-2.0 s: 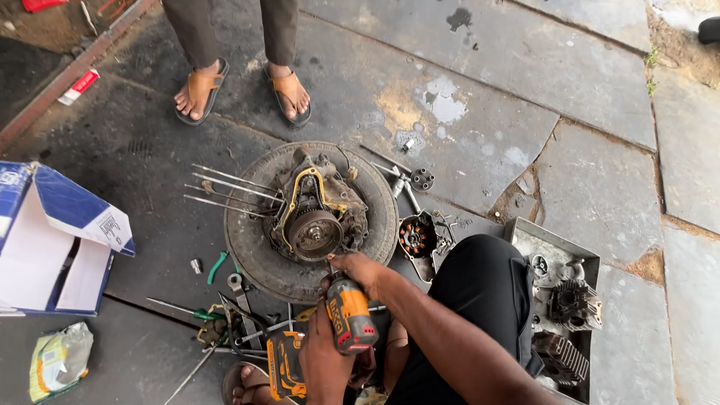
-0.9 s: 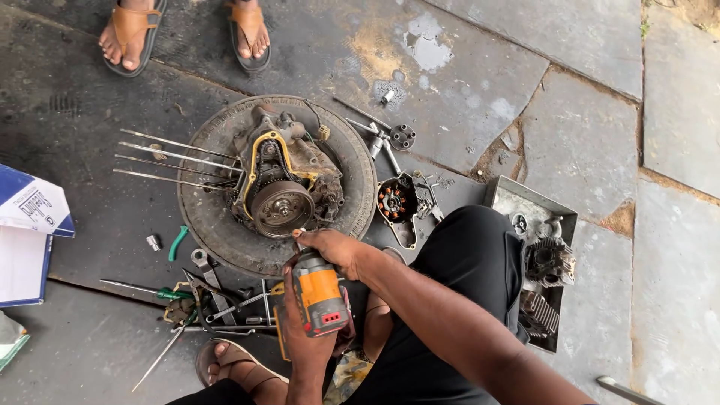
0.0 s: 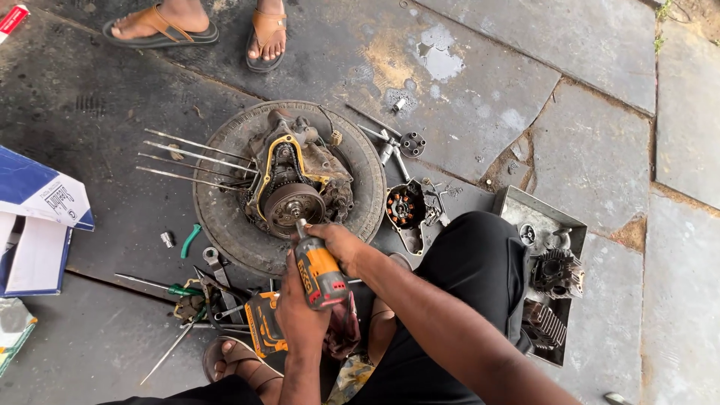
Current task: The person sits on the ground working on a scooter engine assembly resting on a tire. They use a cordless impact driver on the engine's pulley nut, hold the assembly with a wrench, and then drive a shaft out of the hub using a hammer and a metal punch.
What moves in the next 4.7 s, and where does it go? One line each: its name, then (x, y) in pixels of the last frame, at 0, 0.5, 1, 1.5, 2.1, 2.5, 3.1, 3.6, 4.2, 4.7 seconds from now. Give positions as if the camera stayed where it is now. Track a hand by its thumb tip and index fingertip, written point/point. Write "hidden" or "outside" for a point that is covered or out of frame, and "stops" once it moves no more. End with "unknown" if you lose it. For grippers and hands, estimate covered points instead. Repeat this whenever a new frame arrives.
orange cordless impact driver: (316, 276) (316, 265) (318, 263) (322, 269) (323, 267) (324, 265) (316, 273) (324, 290) (271, 323) (219, 330)
steel driver socket: (302, 227) (298, 221) (301, 219) (304, 224) (307, 230) (310, 231) (316, 236) (321, 239) (289, 276) (264, 291)
left hand: (333, 285)/(288, 251) (306, 296)/(289, 231) (335, 278)/(288, 238) (339, 287)/(288, 248) (342, 279)/(291, 242) (347, 279)/(290, 245) (336, 290)/(287, 252) (345, 327)/(300, 267) (287, 350)/(253, 322) (222, 367)/(203, 309)
right hand: (305, 227)/(294, 241) (308, 222)/(297, 237) (313, 224)/(306, 233) (290, 203)/(306, 217) (285, 200)/(301, 225) (288, 193)/(298, 219) (303, 222)/(305, 231) (321, 231)/(317, 235) (290, 269)/(290, 273) (269, 284)/(268, 281)

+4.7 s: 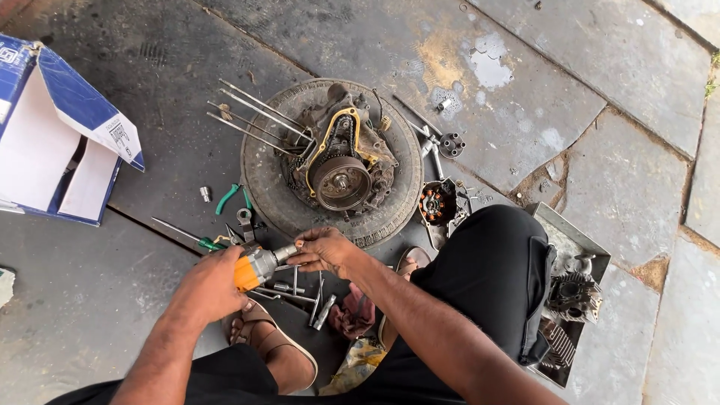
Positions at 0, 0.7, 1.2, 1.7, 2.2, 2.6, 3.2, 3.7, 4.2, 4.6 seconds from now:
orange cordless impact driver: (250, 271) (125, 264) (116, 269) (122, 278) stops
steel driver socket: (288, 251) (293, 270) (277, 258) stops
small flywheel nut: (341, 181) (341, 181) (341, 181) (341, 181) (336, 183) (337, 184) (344, 205) hidden hidden hidden
left hand: (246, 306)/(237, 250) (157, 279)/(104, 280) (131, 263)/(58, 278) (285, 210)/(276, 204) (281, 228)/(276, 226) (285, 226)/(278, 224) (302, 225)/(302, 226) (337, 249)/(341, 249) (355, 243)/(355, 244) (359, 258)/(356, 257)
right hand: (298, 242)/(295, 241) (293, 262)/(297, 266) (320, 248)/(315, 250) (341, 186)/(334, 197) (339, 184)/(339, 191) (342, 186)/(342, 195) (369, 194)/(336, 193) (409, 246)/(404, 244) (504, 282)/(506, 291) (382, 256)/(386, 248)

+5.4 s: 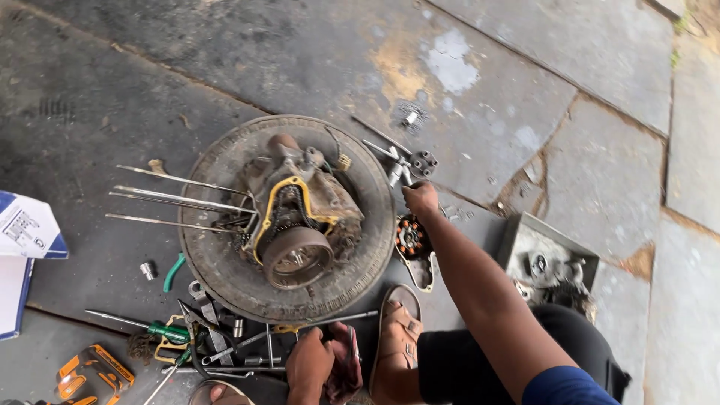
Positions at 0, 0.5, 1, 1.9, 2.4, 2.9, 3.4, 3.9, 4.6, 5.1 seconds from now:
cylindrical flywheel puller with T-handle: (396, 172) (412, 179) (433, 146) (327, 339) (327, 341) (323, 345) (297, 317) (332, 316) (326, 327) (302, 309)
left hand: (328, 342)/(319, 335) (324, 351)/(315, 338) (339, 328)/(333, 322) (306, 326)/(298, 333) (317, 332)/(297, 330) (301, 327)/(290, 330) (298, 320)/(296, 322) (331, 335)/(323, 321) (304, 329)/(307, 320) (324, 331)/(315, 319)
right hand: (404, 189)/(407, 195) (395, 167)/(397, 178) (436, 142)/(434, 158) (342, 265)/(321, 278) (344, 262)/(328, 281) (337, 282)/(324, 296) (340, 280)/(330, 291) (331, 260)/(338, 295) (339, 296)/(324, 288) (338, 274)/(338, 268)

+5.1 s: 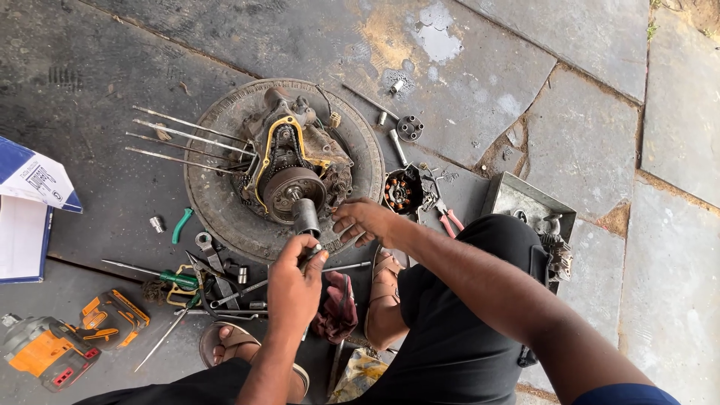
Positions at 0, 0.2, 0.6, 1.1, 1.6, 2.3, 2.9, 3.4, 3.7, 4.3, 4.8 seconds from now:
cylindrical flywheel puller with T-handle: (306, 220) (308, 220) (304, 210) (303, 207) (303, 208) (302, 206) (309, 220) (318, 226) (314, 231) (316, 232) (324, 237)
scooter engine assembly: (292, 158) (292, 158) (292, 158) (292, 158) (292, 158) (292, 158) (297, 165) (303, 167) (299, 172) (305, 169) (310, 171)
left hand: (326, 253)/(318, 244) (329, 247)/(320, 237) (321, 250)/(317, 229) (327, 240)/(320, 227) (327, 241)/(316, 229) (331, 235)/(313, 232) (291, 220)/(310, 230) (302, 211)/(309, 230) (309, 209)/(312, 223) (309, 213)/(310, 222) (321, 220)/(317, 235)
right hand: (338, 212)/(338, 211) (330, 210)/(328, 223) (308, 210)/(308, 223) (314, 205)/(307, 219) (313, 198)/(307, 222) (315, 202)/(308, 217) (322, 182)/(330, 197) (302, 185)/(306, 207) (294, 186)/(309, 218) (297, 194)/(316, 218) (298, 202)/(314, 223)

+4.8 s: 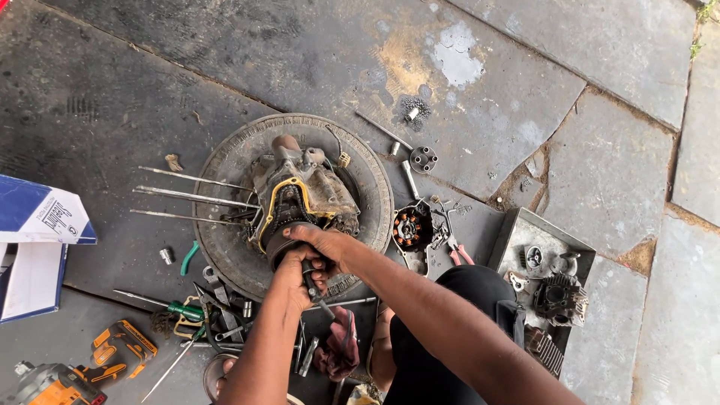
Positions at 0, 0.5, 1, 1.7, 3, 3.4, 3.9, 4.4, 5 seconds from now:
cylindrical flywheel puller with T-handle: (311, 280) (296, 283) (296, 277) (298, 267) stops
scooter engine assembly: (299, 207) (284, 209) (282, 198) (289, 205) stops
left hand: (314, 245)/(309, 261) (308, 263)/(306, 274) (311, 271)/(307, 281) (292, 322)/(295, 326) (272, 335)/(256, 315) (305, 333)/(303, 310) (301, 330)/(294, 309) stops
right hand: (288, 232)/(305, 252) (291, 246)/(307, 268) (286, 251)/(306, 276) (277, 230)/(295, 232) (296, 219)/(305, 232) (304, 213)/(310, 224) (310, 209)/(317, 222) (307, 211)/(321, 222) (308, 210)/(324, 222)

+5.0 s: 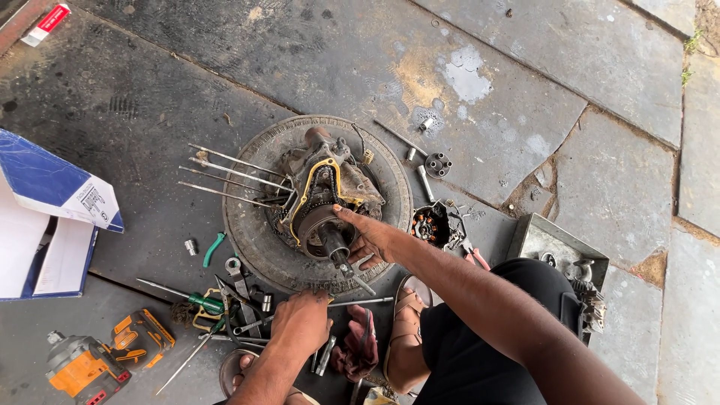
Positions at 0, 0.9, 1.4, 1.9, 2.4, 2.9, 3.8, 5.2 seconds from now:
left hand: (328, 324)/(320, 303) (336, 291)/(313, 238) (332, 309)/(323, 246) (327, 288)/(296, 245) (323, 301)/(315, 254) (323, 302)/(316, 261) (320, 308)/(311, 277) (285, 259)/(287, 251)

